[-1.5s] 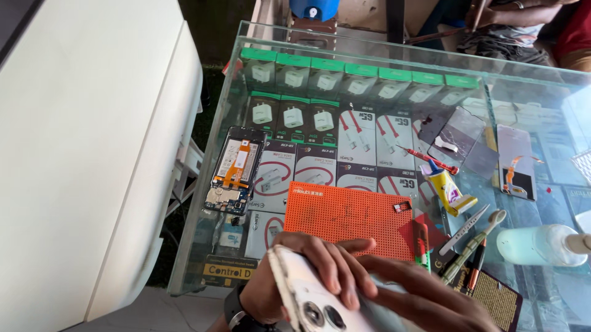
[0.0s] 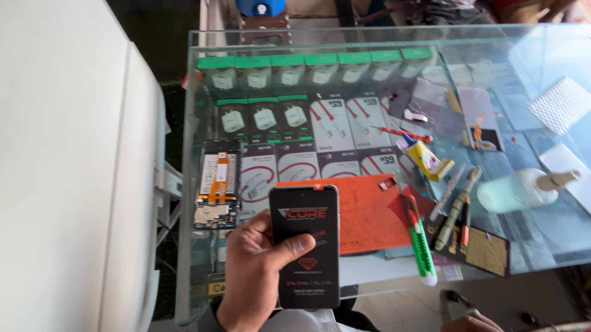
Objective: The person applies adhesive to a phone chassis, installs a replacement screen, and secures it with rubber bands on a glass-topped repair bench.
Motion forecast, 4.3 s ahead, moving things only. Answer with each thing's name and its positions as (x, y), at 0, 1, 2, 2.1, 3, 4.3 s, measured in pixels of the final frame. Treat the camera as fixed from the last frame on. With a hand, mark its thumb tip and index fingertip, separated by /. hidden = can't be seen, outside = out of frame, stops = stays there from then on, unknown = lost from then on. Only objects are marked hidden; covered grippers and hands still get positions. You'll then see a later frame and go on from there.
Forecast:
smartphone with black printed screen film: (307, 247) (348, 300) (363, 285) (362, 283) (368, 273) (334, 284)
bunch of neon rubber bands: hidden hidden hidden hidden (571, 279) (371, 203)
pink rubber band: hidden hidden hidden hidden (576, 271) (363, 174)
left hand: (310, 237)/(308, 218) (348, 292)/(337, 272) (363, 273)/(355, 253) (362, 273)/(354, 253) (367, 263)/(360, 247) (335, 275)/(327, 251)
right hand: (440, 307)/(442, 298) (487, 273)/(506, 230) (494, 271)/(508, 221) (505, 281)/(519, 234) (563, 310)/(555, 272) (371, 154)/(347, 175)

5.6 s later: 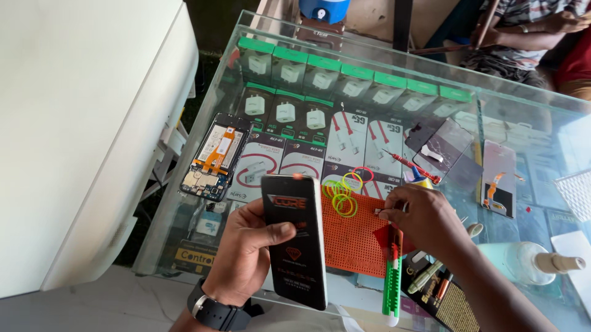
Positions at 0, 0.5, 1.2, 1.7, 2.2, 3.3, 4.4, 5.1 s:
smartphone with black printed screen film: (295, 241) (297, 266) (305, 276) (302, 278) (302, 272) (289, 254) (298, 251) (302, 255)
small SIM card tray: (380, 212) (378, 212) (349, 252) (344, 256) (344, 250) hidden hidden hidden
left hand: (293, 227)/(298, 205) (308, 272)/(307, 249) (301, 270)/(307, 262) (307, 274)/(308, 265) (305, 262)/(309, 258) (308, 261)/(313, 240) (310, 252)/(314, 235) (307, 261)/(322, 241)
right hand: (382, 214)/(391, 208) (387, 214)/(387, 215) (350, 240)/(349, 232) (348, 241)/(347, 239) (354, 232)/(348, 231) (336, 281)/(334, 212) (340, 275)/(331, 225) (344, 288)/(336, 223)

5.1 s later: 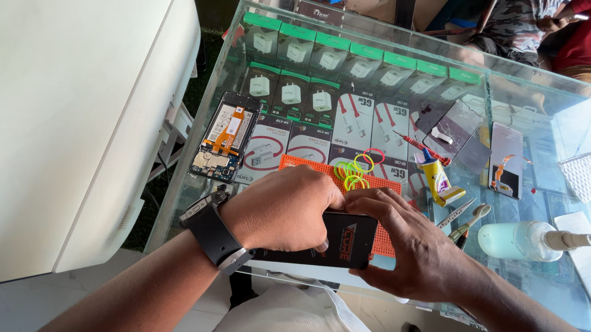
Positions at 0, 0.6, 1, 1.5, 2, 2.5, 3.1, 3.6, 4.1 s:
smartphone with black printed screen film: (312, 240) (293, 202) (304, 201) (311, 208) (305, 212) (301, 213) (300, 212) (300, 215) (319, 223)
pink rubber band: (374, 157) (374, 157) (374, 157) (368, 158) hidden hidden (388, 150) stops
yellow-green rubber band: hidden hidden hidden hidden hidden hidden (354, 189) (358, 185) (369, 194)
left hand: (319, 245)/(334, 225) (294, 180)/(294, 165) (304, 186)/(305, 172) (314, 195)/(316, 174) (308, 199)/(307, 176) (302, 199)/(302, 178) (303, 198)/(302, 178) (303, 201)/(305, 181) (322, 210)/(324, 185)
right hand: (355, 272)/(348, 207) (382, 177)/(378, 166) (382, 169)/(382, 164) (375, 164)/(374, 164) (381, 159)/(383, 159) (370, 166)/(366, 166) (362, 205)/(361, 200) (374, 193)/(373, 191) (386, 195)/(372, 194)

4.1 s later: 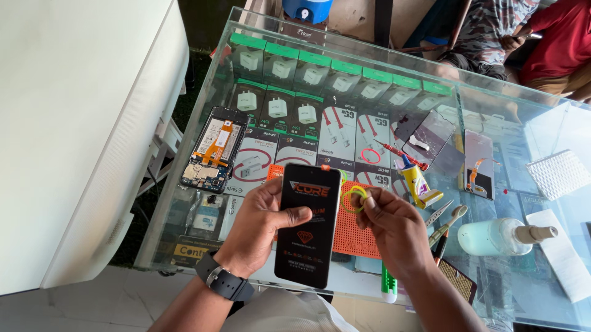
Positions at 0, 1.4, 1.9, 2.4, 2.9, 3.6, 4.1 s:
smartphone with black printed screen film: (307, 226) (338, 237) (316, 181) (316, 188) (317, 192) (310, 187) (320, 187)
yellow-green rubber band: (356, 198) (372, 188) (358, 146) (351, 158) (348, 159) (341, 172) (347, 186)
left hand: (310, 213)/(311, 190) (331, 239)/(348, 196) (323, 174)/(321, 154) (323, 179)/(318, 168) (323, 182)/(316, 174) (317, 174)/(312, 155) (324, 168)/(321, 152)
right hand: (371, 199)/(358, 198) (375, 196)/(362, 181) (349, 163)/(349, 120) (337, 179)/(337, 134) (336, 181)/(338, 134) (333, 205)/(330, 150) (340, 217)/(336, 172)

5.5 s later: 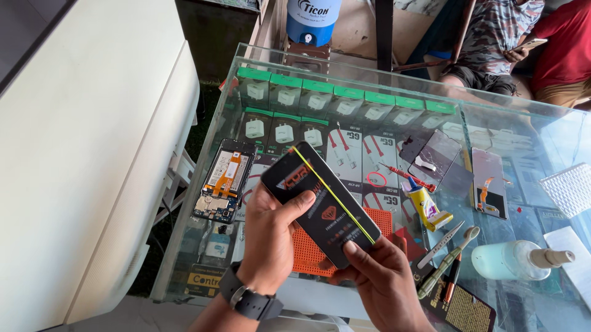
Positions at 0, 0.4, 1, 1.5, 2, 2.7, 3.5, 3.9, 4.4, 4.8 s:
smartphone with black printed screen film: (321, 206) (341, 227) (342, 227) (349, 228) (351, 244) (292, 224) (303, 237) (301, 235) (322, 250) (316, 254)
yellow-green rubber band: (333, 196) (352, 215) (350, 218) (361, 219) (343, 231) (277, 226) (293, 236) (292, 235) (309, 247) (299, 250)
neon green rubber band: hidden hidden hidden hidden hidden hidden hidden hidden (360, 210) (379, 244)
left hand: (310, 189)/(304, 172) (283, 165)/(302, 155) (291, 163)/(302, 154) (318, 175)/(324, 148) (318, 223)/(337, 233) (274, 205)/(299, 186) (296, 209)/(324, 202) (297, 208)/(321, 195) (334, 243)/(341, 230) (314, 254)/(349, 226)
right hand: (353, 243)/(344, 238) (375, 269)/(360, 252) (367, 274)/(353, 256) (373, 279)/(361, 260) (397, 210)/(381, 213) (353, 227)/(356, 213) (349, 226)/(348, 220) (360, 222)/(351, 219) (368, 211)/(359, 217) (397, 238)/(396, 260)

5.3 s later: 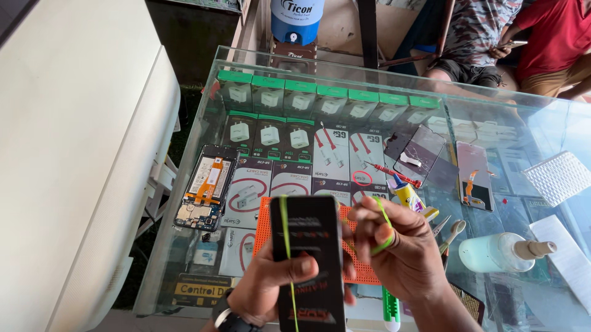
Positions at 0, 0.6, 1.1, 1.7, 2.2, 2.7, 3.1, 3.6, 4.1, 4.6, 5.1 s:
smartphone with black printed screen film: (308, 267) (318, 272) (310, 248) (320, 247) (315, 234) (309, 263) (308, 269) (314, 270) (315, 268) (303, 248) (274, 247)
yellow-green rubber band: (289, 263) (303, 258) (296, 246) (306, 245) (299, 235) (293, 269) (291, 274) (294, 275) (295, 273) (308, 258) (282, 254)
neon green rubber band: (384, 226) (360, 226) (338, 240) (341, 245) (330, 232) (318, 251) (318, 256) (322, 259) (323, 257) (302, 232) (272, 231)
left hand: (314, 262)/(339, 222) (331, 261)/(320, 233) (321, 229)/(311, 212) (330, 225)/(321, 209) (319, 209)/(311, 196) (259, 183)/(291, 190) (258, 186)/(287, 196) (277, 187)/(298, 196) (287, 184)/(303, 193) (261, 250)/(263, 233) (239, 254)/(237, 242)
right hand: (389, 227)/(368, 201) (363, 253)/(347, 185) (336, 293)/(312, 244) (329, 262)/(321, 253) (385, 257)/(353, 254) (336, 301)/(328, 285) (336, 307)/(327, 287) (342, 309)/(332, 292) (341, 308)/(329, 289) (355, 200)/(341, 202) (342, 196)/(340, 193)

